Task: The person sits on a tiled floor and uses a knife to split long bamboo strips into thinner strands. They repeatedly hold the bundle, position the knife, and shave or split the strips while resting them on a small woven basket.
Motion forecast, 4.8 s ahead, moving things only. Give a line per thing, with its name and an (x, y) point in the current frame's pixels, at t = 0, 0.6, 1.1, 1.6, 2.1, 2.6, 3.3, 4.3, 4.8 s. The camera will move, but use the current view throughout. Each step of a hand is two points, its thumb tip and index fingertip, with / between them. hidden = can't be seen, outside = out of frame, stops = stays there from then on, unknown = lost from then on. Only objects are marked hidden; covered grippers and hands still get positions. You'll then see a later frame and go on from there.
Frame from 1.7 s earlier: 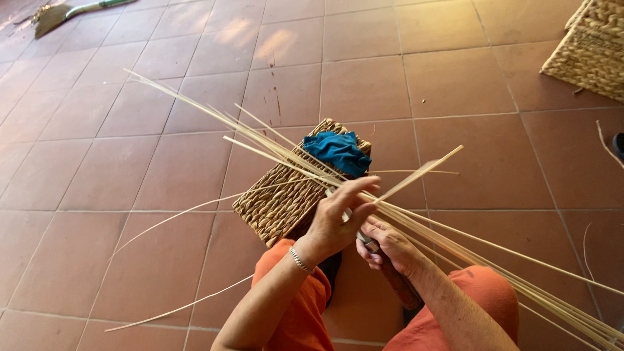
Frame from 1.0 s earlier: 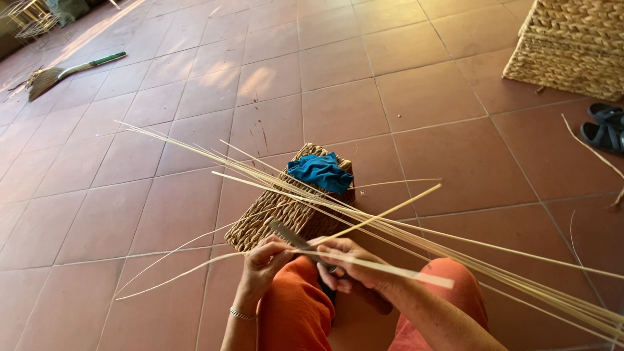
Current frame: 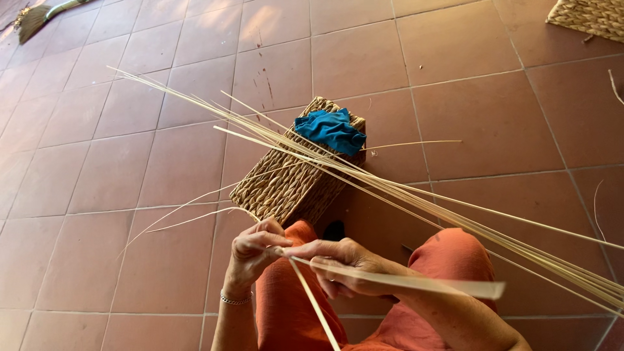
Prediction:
knife with wooden handle: (332, 252) (344, 225) (334, 224) (359, 190) (373, 171) (379, 159) (350, 195) (357, 196) (360, 208)
long bamboo strip: (286, 253) (300, 217) (315, 214) (304, 196) (294, 190) (285, 189) (326, 173) (327, 178) (195, 262)
left hand: (287, 251)/(290, 241) (302, 219)/(295, 224) (312, 218)/(297, 215) (302, 200)/(293, 204) (290, 193)/(282, 196) (285, 187)/(281, 187) (324, 174)/(323, 178) (323, 182)/(321, 183) (283, 274)/(274, 270)
right hand: (318, 260)/(291, 250) (344, 206)/(318, 206) (336, 208)/(318, 217) (358, 168)/(336, 177) (371, 146)/(349, 155) (375, 130)/(355, 139) (350, 166)/(334, 178) (358, 170)/(329, 175) (363, 298)/(321, 290)

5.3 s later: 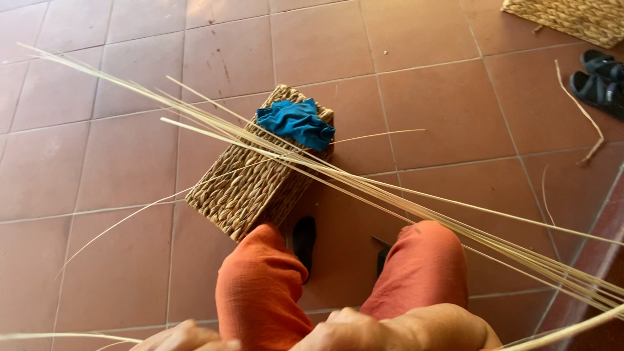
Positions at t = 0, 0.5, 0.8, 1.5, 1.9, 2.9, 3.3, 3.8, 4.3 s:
knife with wooden handle: (340, 237) (348, 261) (357, 214) (320, 245) (313, 245) (347, 165) (347, 149) (287, 190) (283, 191)
long bamboo strip: (137, 341) (277, 281) (266, 250) (288, 230) (287, 233) (261, 197) (255, 190) (266, 176) (264, 170)
left hand: (265, 339)/(248, 329) (239, 269)/(219, 268) (241, 250)/(227, 254) (280, 230)/(268, 237) (281, 233)/(269, 239) (257, 201)/(255, 200) (249, 192)/(248, 191) (260, 178)/(249, 190) (261, 169)/(253, 182)

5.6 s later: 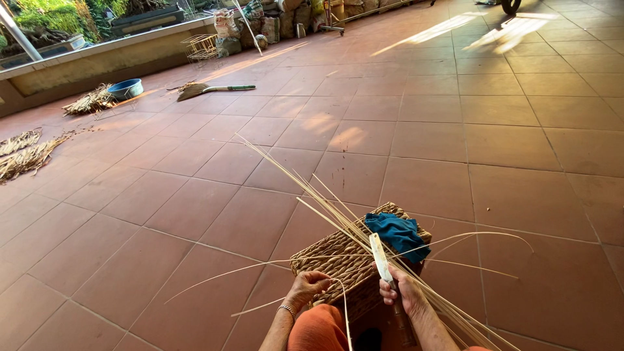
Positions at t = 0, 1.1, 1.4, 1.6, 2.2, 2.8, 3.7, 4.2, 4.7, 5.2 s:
knife with wooden handle: (390, 283) (395, 293) (390, 303) (384, 306) (386, 302) (394, 288) (376, 313) outside (392, 328) (415, 304)
long bamboo strip: (338, 280) (380, 266) (377, 273) (372, 275) (370, 274) (375, 261) (397, 275) (412, 238) (369, 240) (348, 279)
thin bamboo strand: hidden (457, 233) (465, 261) (468, 279) (462, 254) (471, 268) (471, 271) (473, 229) (438, 208) (369, 262)
left hand: (340, 276)/(341, 274) (362, 270)/(359, 272) (370, 273)/(364, 279) (369, 275)/(363, 280) (362, 274)/(357, 279) (358, 269)/(355, 271) (387, 275)/(390, 268) (397, 244)/(398, 245) (330, 233)/(329, 230) (253, 294)/(254, 290)
right hand: (384, 255)/(363, 255) (394, 266)/(376, 266) (387, 275)/(369, 283) (386, 279)/(368, 283) (385, 275)/(366, 276) (393, 262)/(372, 264) (365, 281)/(364, 300) (345, 303)/(336, 309) (379, 311)/(371, 297) (421, 277)/(392, 267)

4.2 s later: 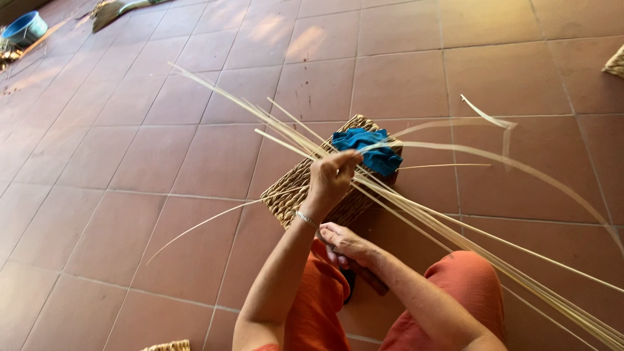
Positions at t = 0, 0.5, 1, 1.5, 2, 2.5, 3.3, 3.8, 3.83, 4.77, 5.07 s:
knife with wooden handle: (356, 265) (364, 240) (384, 214) (359, 236) (382, 220) (407, 205) (463, 207) (465, 186) (463, 185) (471, 212) (473, 221)
long bamboo strip: (375, 146) (330, 158) (314, 203) (358, 218) (372, 207) (393, 214) (407, 220) (376, 204) stops
thin bamboo strand: (444, 122) (404, 105) (335, 180) (333, 161) (333, 161) (362, 187) (306, 182) (108, 219) (91, 231) (204, 302) (191, 284)
left hand: (360, 156)/(362, 157) (284, 159)/(284, 155) (219, 237)/(220, 233) (251, 222)/(252, 206) (338, 157)/(337, 155) (357, 191)/(360, 187) (281, 199)/(283, 197) (120, 238)/(113, 233) (104, 249)/(97, 245) (252, 334)/(248, 335) (227, 254)/(226, 250)
right hand: (315, 226)/(308, 233) (349, 228)/(342, 214) (387, 187)/(358, 181) (352, 207)/(333, 214) (383, 191)/(359, 197) (403, 178)/(386, 179) (449, 187)/(450, 189) (447, 175)/(449, 178) (445, 173)/(446, 176) unknown

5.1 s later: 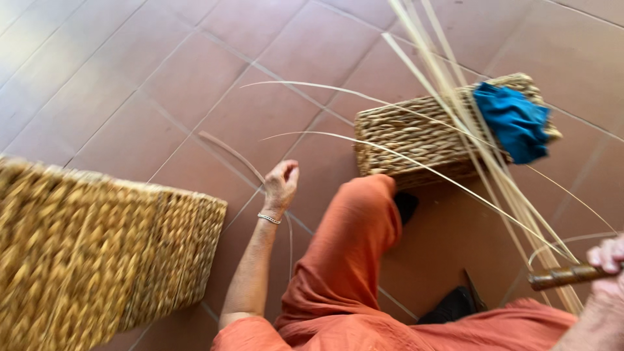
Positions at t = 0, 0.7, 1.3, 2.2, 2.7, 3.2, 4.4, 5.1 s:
knife with wooden handle: (580, 275) (527, 285) (558, 257) (474, 209) (509, 208) (545, 207) (536, 205) (523, 208)
long bamboo strip: (473, 193) (482, 207) (431, 166) (459, 178) (464, 181) (473, 175) (466, 175) (468, 176)
left hand: (298, 164)/(298, 159) (473, 200)/(478, 196) (397, 151)/(397, 153) (444, 178)/(448, 175) (438, 179)/(436, 177) (409, 168)/(407, 168) (407, 168)/(409, 167) (425, 175)/(426, 174)
right hand: (623, 226)/outside (522, 266)/(495, 252) (610, 242)/(573, 207) (473, 194)/(467, 183) (516, 194)/(511, 186) (553, 192)/(551, 186) (541, 190)/(540, 186) (530, 194)/(528, 188)

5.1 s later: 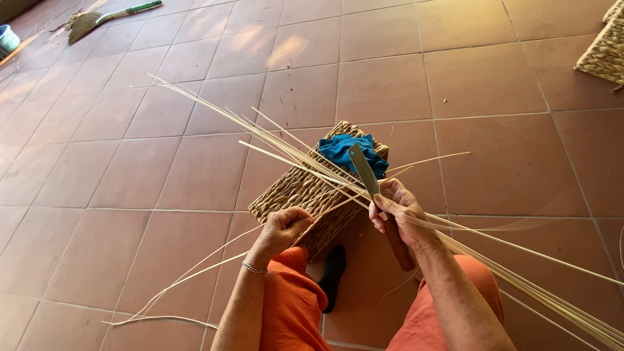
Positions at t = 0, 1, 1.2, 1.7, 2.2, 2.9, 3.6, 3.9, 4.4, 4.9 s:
knife with wooden handle: (381, 207) (375, 219) (357, 224) (391, 200) (393, 213) (379, 217) (370, 240) stops
long bamboo strip: (336, 206) (317, 214) (324, 212) (318, 212) (292, 209) (251, 236) (238, 232) stops
left hand: (310, 222)/(312, 220) (310, 216)/(310, 213) (314, 220)/(316, 216) (311, 218)/(313, 213) (303, 211)/(302, 208) (334, 205)/(331, 202) (333, 213)/(334, 210) (334, 214)/(334, 213) stops
right hand: (377, 195)/(375, 191) (369, 204)/(362, 186) (346, 213)/(341, 204) (390, 186)/(386, 181) (392, 193)/(381, 167) (382, 192)/(355, 177) (371, 214)/(341, 208) (371, 215)/(341, 211) (371, 216)/(340, 212) (369, 218)/(341, 216)

